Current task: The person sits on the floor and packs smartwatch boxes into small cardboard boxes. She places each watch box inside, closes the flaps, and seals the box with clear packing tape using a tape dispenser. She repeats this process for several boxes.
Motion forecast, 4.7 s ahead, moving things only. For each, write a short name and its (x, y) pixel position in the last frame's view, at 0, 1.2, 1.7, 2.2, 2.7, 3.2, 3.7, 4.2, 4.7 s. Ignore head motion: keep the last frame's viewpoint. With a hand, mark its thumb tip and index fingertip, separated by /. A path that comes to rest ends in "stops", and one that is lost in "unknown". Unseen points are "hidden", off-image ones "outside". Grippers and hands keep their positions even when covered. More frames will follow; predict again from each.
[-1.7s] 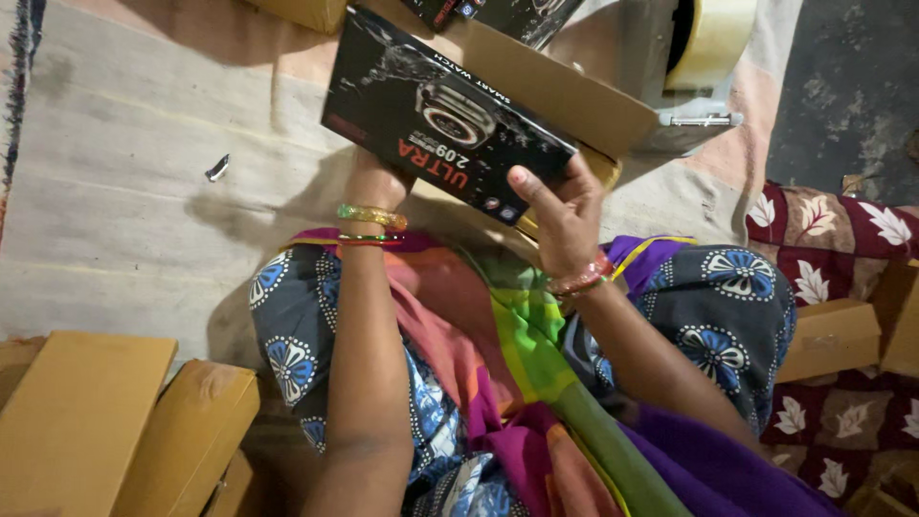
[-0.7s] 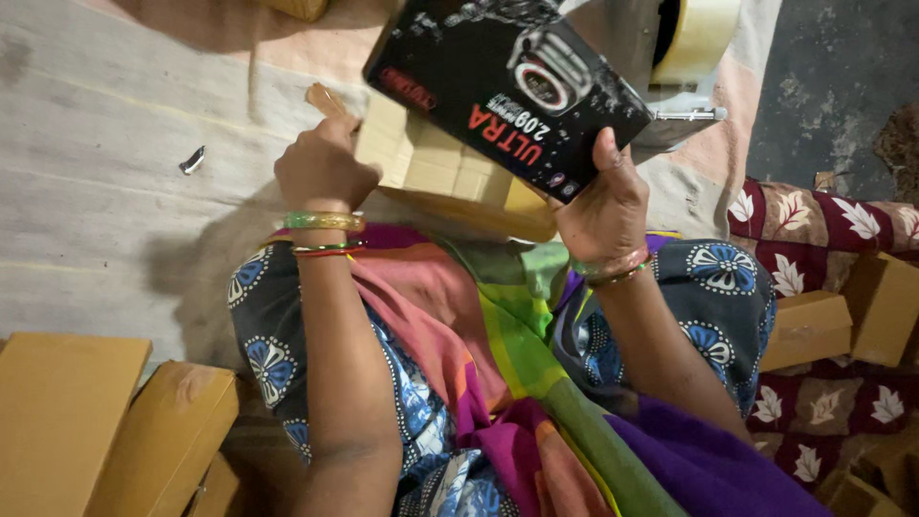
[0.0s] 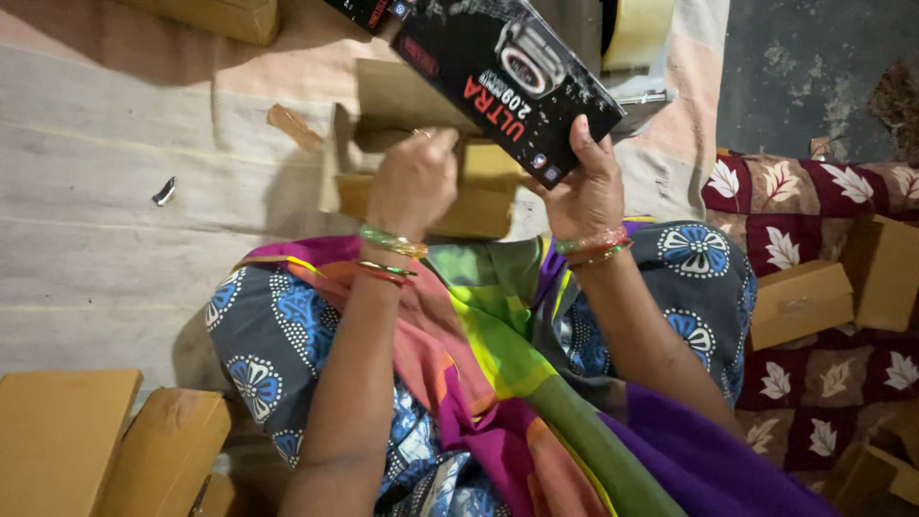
black smartwatch box: (505, 79) (405, 104) (434, 119) (399, 180) (396, 181) (400, 173) (383, 189) stops
small brown cardboard box: (428, 165) (409, 202) (420, 191) (407, 177) (406, 182) stops
left hand: (440, 150)/(444, 144) (477, 248)/(482, 196) (383, 194)/(350, 162) (348, 186)/(324, 143) (351, 174)/(339, 150) (391, 204)/(359, 161) (353, 195)/(345, 197) (361, 255)/(349, 228) (339, 175)/(298, 171)
right hand: (585, 121)/(576, 99) (519, 147)/(519, 116) (512, 140)/(506, 117) (471, 165)/(487, 121) (476, 176)/(494, 163) (498, 174)/(473, 156) (485, 174)/(516, 124) (473, 199)/(469, 178) (456, 271)/(453, 198)

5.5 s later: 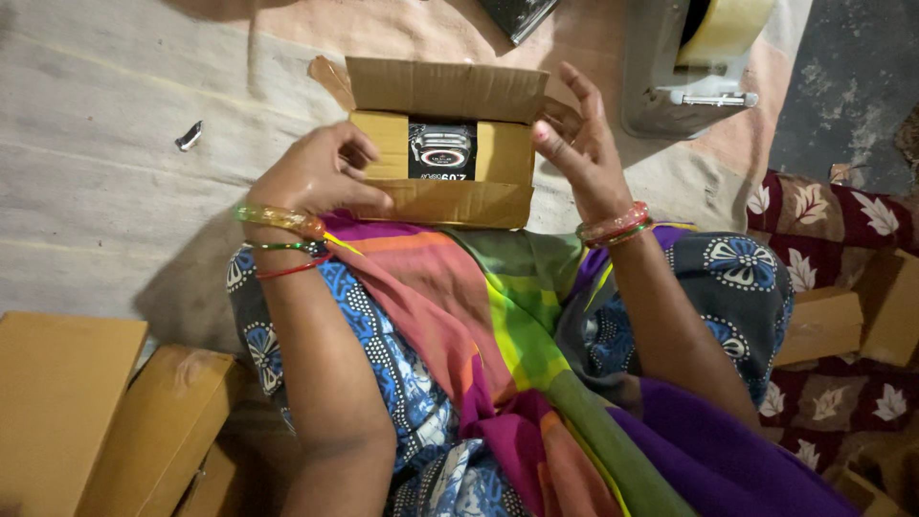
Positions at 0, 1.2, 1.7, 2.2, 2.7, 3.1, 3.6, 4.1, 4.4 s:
small brown cardboard box: (442, 161) (453, 128) (455, 126) (445, 115) (446, 111) (451, 111) (459, 110) stops
strip of clear packing tape: hidden hidden hidden (697, 84) (705, 103) (708, 115) (563, 129) (440, 105) (452, 102)
left hand: (387, 203)/(365, 154) (410, 139)/(360, 59) (481, 158)/(464, 94) (464, 151)/(452, 90) (460, 149)/(452, 81) (472, 137)/(445, 67) (427, 122)/(392, 61) (416, 111)/(396, 63) (413, 112)/(391, 67)
right hand: (538, 131)/(561, 73) (521, 147)/(520, 105) (544, 141)/(543, 98) (702, 67)/(704, 81) (718, 107)/(714, 113) (696, 134)/(707, 136) (566, 124)/(567, 112) (445, 101)/(450, 93) (445, 121)/(462, 58)

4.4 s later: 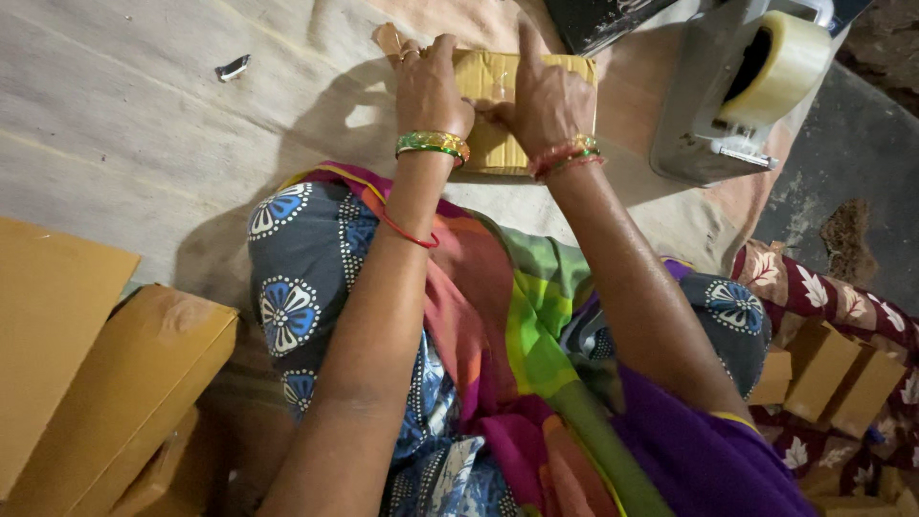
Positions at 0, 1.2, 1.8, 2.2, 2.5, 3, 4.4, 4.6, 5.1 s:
small brown cardboard box: (505, 113) (510, 111) (534, 66) (497, 119) (497, 130) (498, 127) (506, 137) (510, 137) (594, 230)
left hand: (457, 96)/(451, 44) (452, 101)/(418, 92) (421, 30)/(426, 31) (423, 84)/(387, 32) (430, 39)/(397, 46) (422, 15)/(417, 32) (379, 14)/outside (376, 4)/outside (376, 30)/(450, 27)
right hand: (488, 114)/(524, 58) (518, 41)/outside (692, 70)/(636, 66) (500, 138)/(529, 91) (400, 153)/(420, 87) (568, 126)/(596, 81) (594, 125)/(608, 88) (587, 140)/(604, 120) (676, 256)/(688, 222)

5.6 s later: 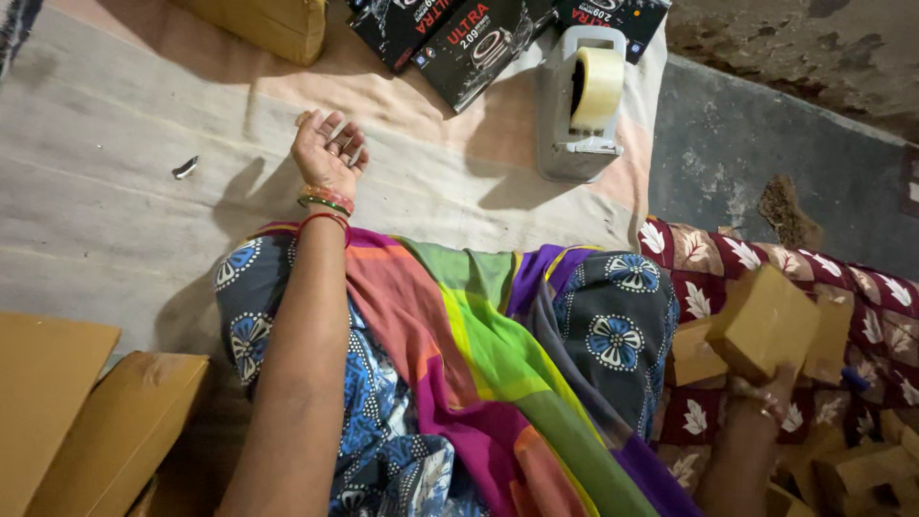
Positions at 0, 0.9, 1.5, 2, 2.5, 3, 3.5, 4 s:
black smartwatch box: (478, 45) (490, 49) (422, 179) (437, 148) (497, 118) (522, 115) stops
white tray with orange-strap watch: hidden hidden hidden (421, 167) (419, 157) (366, 95) (279, 51) (286, 55)
left hand: (312, 111)/(334, 114) (337, 112)/(343, 117) (406, 188)/(416, 182) (376, 119)/(400, 106) (387, 139)/(392, 121) (305, 73)/(302, 63) (245, 46)/(221, 24) (247, 44)/(225, 18)
right hand: (796, 352)/(773, 346) (469, 95)/(480, 71) (437, 257)/(439, 200) (449, 213)/(472, 147) (506, 151)/(502, 143) (542, 140)/(517, 142) (544, 146)/(518, 147) (556, 143)/(524, 143)

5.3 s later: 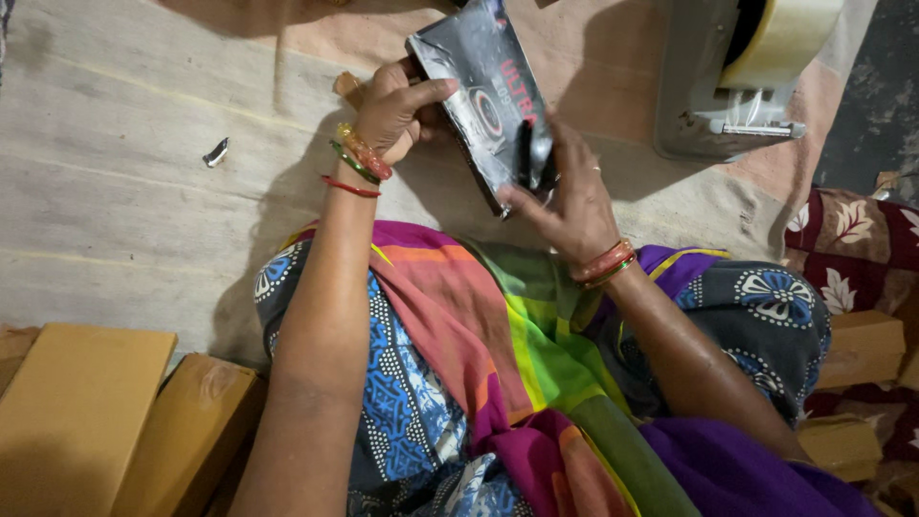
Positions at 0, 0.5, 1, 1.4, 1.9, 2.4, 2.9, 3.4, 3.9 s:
black smartwatch box: (485, 103) (482, 105) (522, 135) (505, 138) (510, 133) (501, 140) (489, 142) (512, 134) (521, 131)
left hand: (453, 80)/(457, 63) (416, 52)/(421, 51) (461, 125)/(462, 52) (448, 58)/(448, 82) (448, 58)/(445, 79) (446, 81)/(431, 93) (531, 213)/(489, 95) (529, 190)/(503, 89) (542, 197)/(510, 83)
right hand: (507, 194)/(555, 113) (544, 163)/(553, 144) (609, 121)/(623, 86) (575, 142)/(608, 100) (572, 129)/(596, 93) (570, 143)/(592, 133) (569, 146)/(582, 164) (523, 182)/(567, 108) (529, 206)/(545, 93)

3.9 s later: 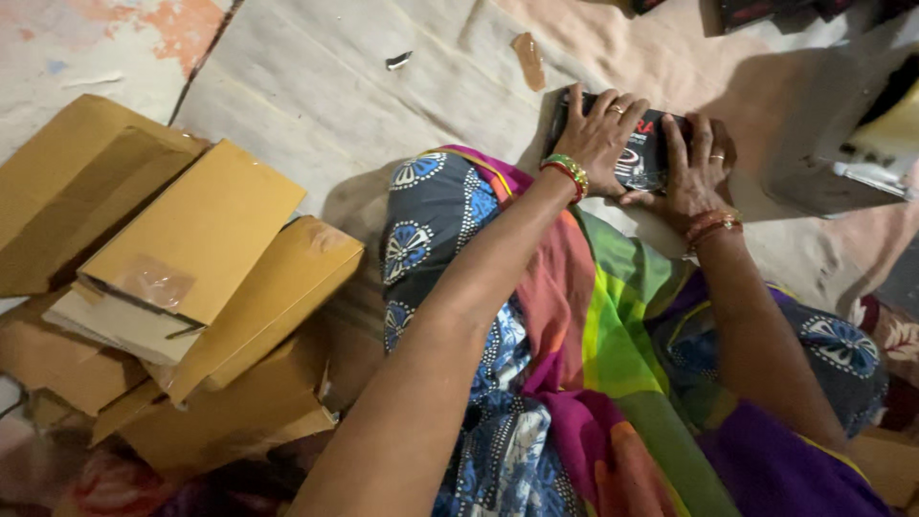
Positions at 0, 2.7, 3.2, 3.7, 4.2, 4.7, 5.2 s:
black smartwatch box: (625, 146) (605, 162) (605, 162) (605, 162) (605, 162) (605, 162) hidden
small brown cardboard box with old tape: hidden hidden hidden outside (651, 124) (649, 126) (644, 128)
left hand: (628, 205)/(640, 99) outside unknown
right hand: (616, 209)/(667, 116) (642, 196)/(703, 156) (630, 176)/(692, 128) (634, 202)/(690, 161) (760, 185)/(749, 156) (670, 186)/(727, 140) (707, 187)/(723, 154)

